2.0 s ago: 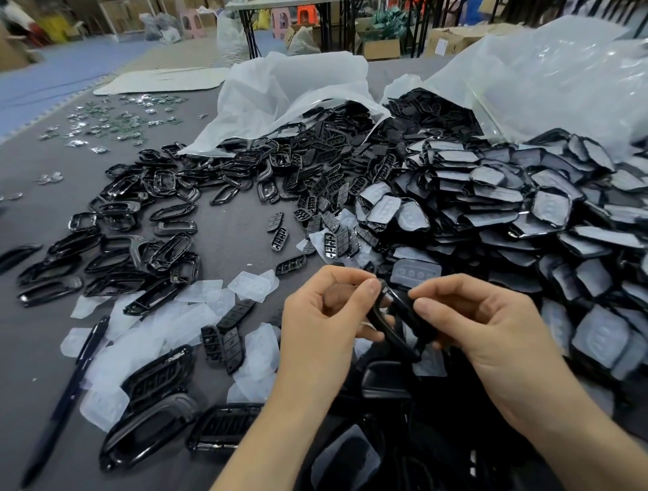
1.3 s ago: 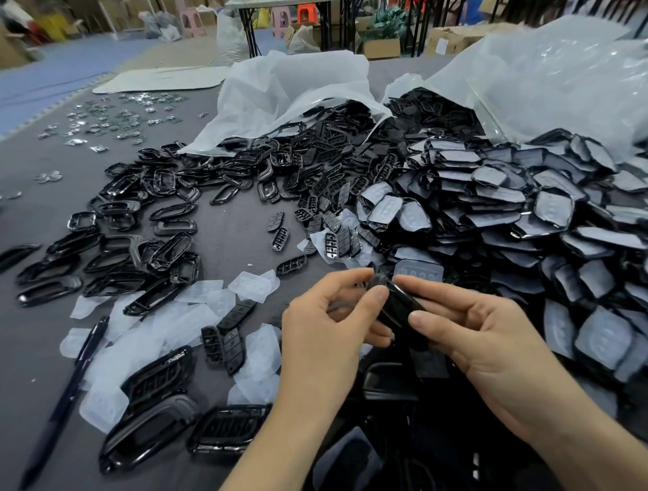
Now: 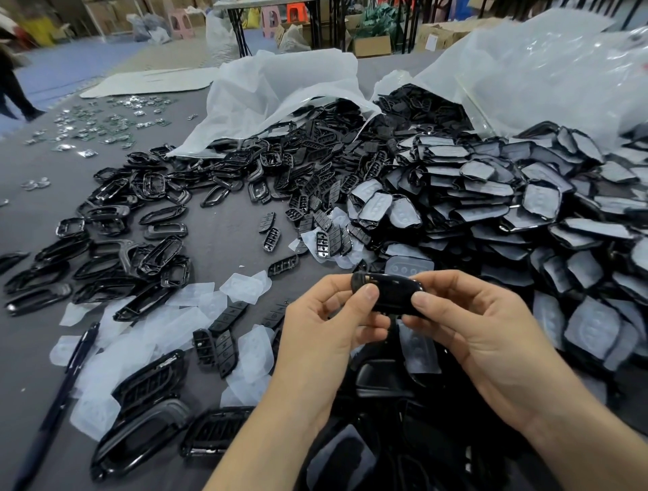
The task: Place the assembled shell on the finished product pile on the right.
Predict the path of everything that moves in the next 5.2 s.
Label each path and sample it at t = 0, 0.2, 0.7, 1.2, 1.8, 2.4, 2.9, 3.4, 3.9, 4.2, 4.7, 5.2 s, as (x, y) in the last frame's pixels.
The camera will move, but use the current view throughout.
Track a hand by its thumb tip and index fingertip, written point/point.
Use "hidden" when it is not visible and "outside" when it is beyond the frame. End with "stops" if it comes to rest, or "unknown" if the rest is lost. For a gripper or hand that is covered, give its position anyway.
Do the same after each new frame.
glossy black key fob shell: (389, 294) (389, 293) (390, 295) (384, 299) (401, 300) (278, 256) (259, 257) (327, 280) (350, 285) (357, 279) (359, 283) (364, 286)
translucent protective film: hidden hidden hidden hidden hidden (359, 335) (371, 308) (383, 279) (379, 338) (368, 294) (367, 293) (372, 296)
left hand: (379, 291)/(388, 287) (376, 289)/(380, 281) (380, 286)/(382, 283) (379, 277)/(388, 290) (401, 305)/(393, 301) (280, 256)/(282, 248) (261, 254)/(253, 253) (331, 277)/(329, 277) (354, 282)/(354, 283) (368, 284)/(363, 284) (364, 287)/(366, 291) (377, 284)/(376, 290)
right hand: (418, 306)/(408, 290) (419, 305)/(409, 288) (395, 311)/(396, 294) (407, 324)/(402, 315) (412, 302)/(417, 266) (408, 276)/(400, 262) (345, 322)/(340, 318) (383, 264)/(380, 258) (373, 317)/(378, 305) (371, 282)/(378, 277) (370, 274)/(377, 272) (372, 277)/(390, 262)

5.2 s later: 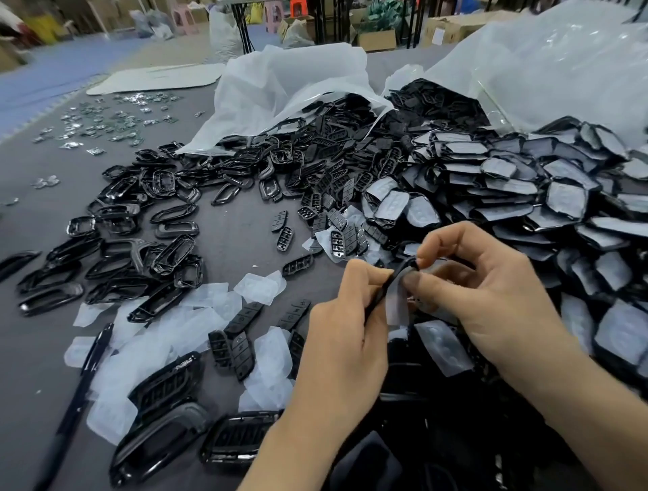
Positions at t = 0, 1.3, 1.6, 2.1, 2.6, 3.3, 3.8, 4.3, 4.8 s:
glossy black key fob shell: (388, 289) (404, 303) (406, 306) (407, 292) (402, 290) (405, 295) (398, 286) (407, 285) (400, 282)
translucent protective film: (398, 300) (407, 303) (410, 306) (409, 293) (403, 290) (406, 296) (399, 287) (407, 287) (401, 283)
left hand: (402, 287)/(402, 294) (394, 287)/(421, 289) (395, 288)/(417, 285) (387, 290)/(410, 256) (403, 287)/(416, 268) (404, 293)/(429, 267) (392, 282)/(411, 261) (406, 303)/(412, 268) (389, 303)/(409, 275)
right hand: (396, 279)/(416, 264) (399, 273)/(401, 278) (399, 267)/(402, 275) (413, 254)/(409, 260) (415, 252)/(409, 268) (408, 272)/(414, 276) (407, 265)/(404, 269) (414, 261)/(412, 255) (407, 280)/(400, 247)

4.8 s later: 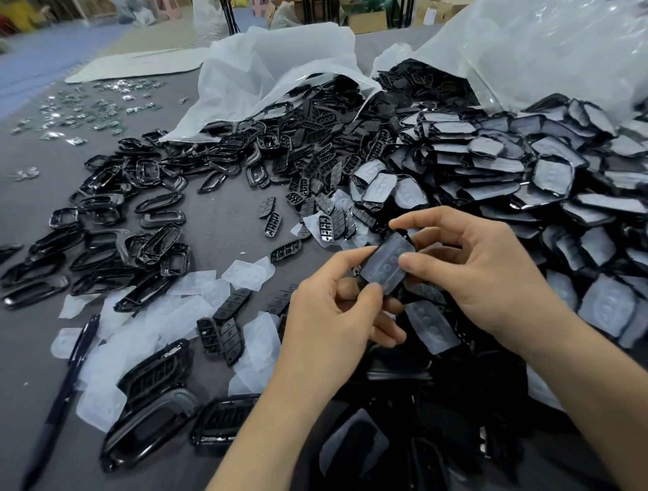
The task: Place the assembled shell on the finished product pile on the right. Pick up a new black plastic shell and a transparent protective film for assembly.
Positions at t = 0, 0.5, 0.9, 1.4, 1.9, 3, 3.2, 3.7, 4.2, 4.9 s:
glossy black key fob shell: (387, 263) (382, 279) (384, 276) (385, 272) (382, 272) (383, 278) (389, 277) (380, 273) (381, 276) (604, 173)
translucent protective film: (387, 263) (382, 275) (385, 272) (383, 268) (380, 268) (384, 272) (389, 274) (381, 270) (382, 270) (605, 170)
left hand: (376, 285)/(395, 256) (388, 276)/(400, 263) (395, 280)/(392, 259) (400, 272)/(394, 252) (402, 270)/(391, 248) (398, 268)/(387, 245) (404, 274)/(397, 257) (387, 272)/(378, 223) (390, 268)/(396, 232) (343, 256)/(359, 231)
right hand: (394, 261)/(386, 228) (385, 269)/(378, 226) (387, 256)/(384, 253) (392, 258)/(390, 249) (396, 261)/(383, 242) (390, 260)/(388, 248) (384, 270)/(387, 253) (409, 246)/(385, 252) (403, 246)/(384, 260) (606, 158)/(615, 151)

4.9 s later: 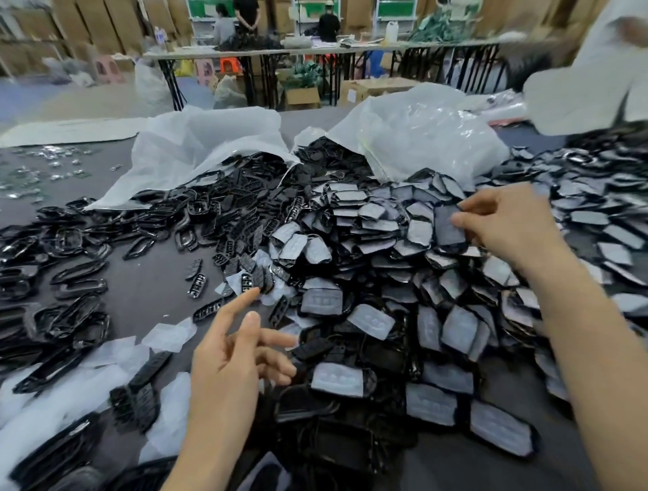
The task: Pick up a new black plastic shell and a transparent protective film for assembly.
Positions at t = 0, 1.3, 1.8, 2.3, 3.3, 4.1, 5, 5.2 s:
glossy black key fob shell frame: (73, 316) (73, 316) (157, 307) (253, 298) (273, 290) (268, 290) (286, 294) (292, 295)
black button pad insert: hidden hidden (255, 331) (292, 294) (322, 279) (318, 281) (313, 292) (303, 297)
left hand: (252, 310)/(264, 288) (235, 303)/(249, 278) (102, 334)/(118, 313) (256, 284)/(257, 247) (280, 315)/(284, 271) (268, 295)/(280, 292) (282, 297)/(297, 279) (286, 298)/(302, 278)
right hand: (448, 218)/(453, 213) (235, 352)/(232, 321) (246, 338)/(253, 338) (288, 297)/(284, 289) (327, 288)/(333, 281) (325, 287)/(324, 275) (320, 290)/(315, 278) (317, 291)/(307, 286)

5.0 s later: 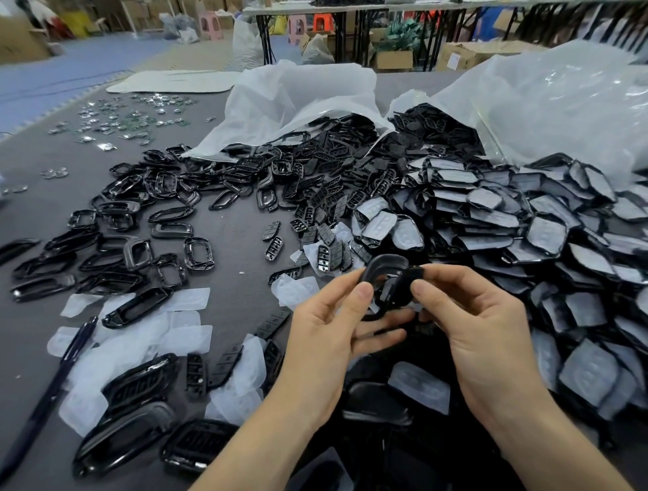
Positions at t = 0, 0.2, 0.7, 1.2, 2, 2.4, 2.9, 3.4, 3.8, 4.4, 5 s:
glossy black key fob shell frame: (383, 285) (389, 288) (394, 290) (394, 289) (405, 292) (408, 294) (406, 287) (364, 308) (349, 295) (280, 278) (272, 273)
black button pad insert: (405, 286) (394, 290) (396, 291) (393, 290) (400, 293) (401, 294) (402, 285) (368, 301) (353, 290) (283, 275) (275, 270)
translucent protective film: hidden hidden hidden hidden hidden hidden hidden hidden hidden (333, 310) (341, 293)
left hand: (370, 285)/(390, 267) (373, 287)/(396, 267) (380, 293)/(396, 281) (378, 292)/(396, 287) (384, 295)/(396, 288) (381, 294)/(387, 293) (371, 292)/(390, 282) (369, 296)/(383, 291) (351, 280)/(364, 274) (277, 262)/(290, 257) (273, 273)/(291, 258)
right hand: (416, 286)/(410, 270) (414, 288)/(400, 278) (412, 297)/(404, 283) (411, 298)/(396, 282) (409, 300)/(405, 289) (412, 300)/(420, 301) (411, 298)/(418, 293) (384, 314)/(380, 291) (400, 291)/(410, 265) (396, 312)/(399, 290) (332, 280)/(329, 277)

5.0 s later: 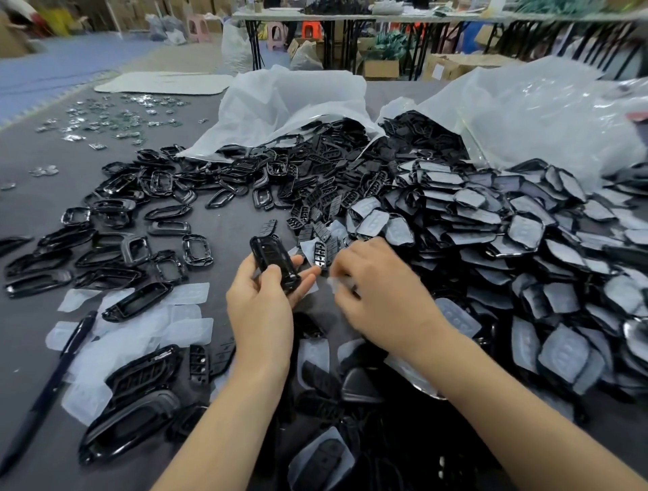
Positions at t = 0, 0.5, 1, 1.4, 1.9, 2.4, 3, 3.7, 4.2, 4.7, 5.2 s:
glossy black key fob shell frame: (275, 263) (329, 268) (352, 268) (375, 278) (380, 289) (396, 303) (397, 305) (404, 309) (405, 312) (403, 308) (398, 304)
black button pad insert: (275, 263) (329, 267) (352, 268) hidden hidden hidden hidden hidden hidden hidden hidden
translucent protective film: (338, 284) (409, 255) (381, 284) (379, 294) (388, 292) (399, 297) (400, 303) (406, 311) (408, 313) (406, 308) (400, 301)
left hand: (273, 266)/(290, 251) (330, 269)/(329, 229) (358, 283)/(355, 233) (388, 286)/(383, 244) (381, 297)/(401, 251) (404, 309)/(415, 271) (387, 300)/(412, 278) (389, 299)/(408, 265) (388, 303)/(406, 265) (392, 300)/(407, 266) (388, 284)/(416, 273)
right hand: (330, 272)/(327, 269) (422, 259)/(405, 248) (392, 273)/(396, 271) (382, 274)/(392, 273) (391, 276)/(415, 259) (395, 291)/(403, 273) (392, 275)/(393, 276) (390, 290)/(402, 281) (394, 297)/(401, 292) (397, 282)/(400, 284) (408, 270)/(396, 276)

